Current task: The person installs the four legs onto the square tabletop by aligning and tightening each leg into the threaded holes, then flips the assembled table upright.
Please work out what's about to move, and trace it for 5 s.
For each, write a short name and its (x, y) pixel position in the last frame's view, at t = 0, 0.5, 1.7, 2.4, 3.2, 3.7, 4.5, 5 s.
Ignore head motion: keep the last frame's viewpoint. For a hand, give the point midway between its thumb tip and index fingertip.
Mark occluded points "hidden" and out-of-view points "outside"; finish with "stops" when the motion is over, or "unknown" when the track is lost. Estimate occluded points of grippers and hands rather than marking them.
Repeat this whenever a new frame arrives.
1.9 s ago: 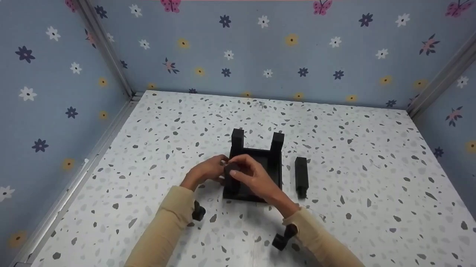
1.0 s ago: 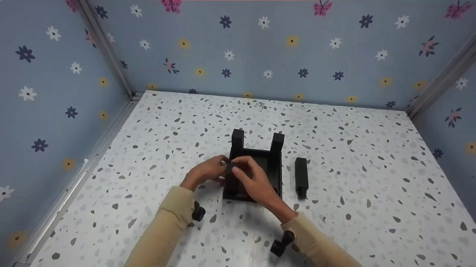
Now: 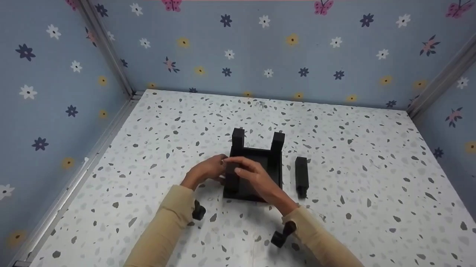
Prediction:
right hand: (224, 162) (224, 163) (226, 162) (253, 150) (289, 145) (302, 147) (303, 154) (298, 156)

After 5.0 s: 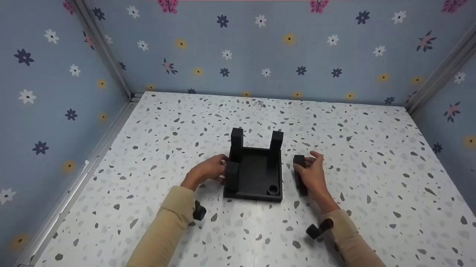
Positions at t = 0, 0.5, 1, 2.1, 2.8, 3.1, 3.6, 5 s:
black table leg: (300, 174) (303, 174) (300, 170) (289, 164) (278, 173) (275, 176) stops
right hand: (297, 154) (298, 154) (299, 150) (292, 148) (280, 160) (277, 165) (278, 169) (273, 161)

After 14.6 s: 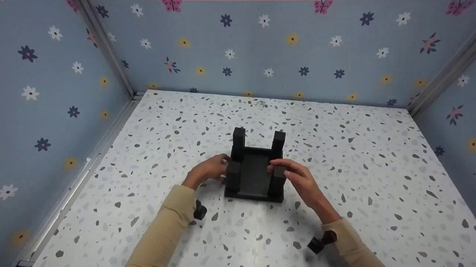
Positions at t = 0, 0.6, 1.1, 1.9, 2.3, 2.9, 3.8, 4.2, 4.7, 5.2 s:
right hand: (273, 164) (273, 166) (273, 167) (272, 167) (272, 167) (274, 163) (280, 155) (277, 158) (274, 159) (277, 153)

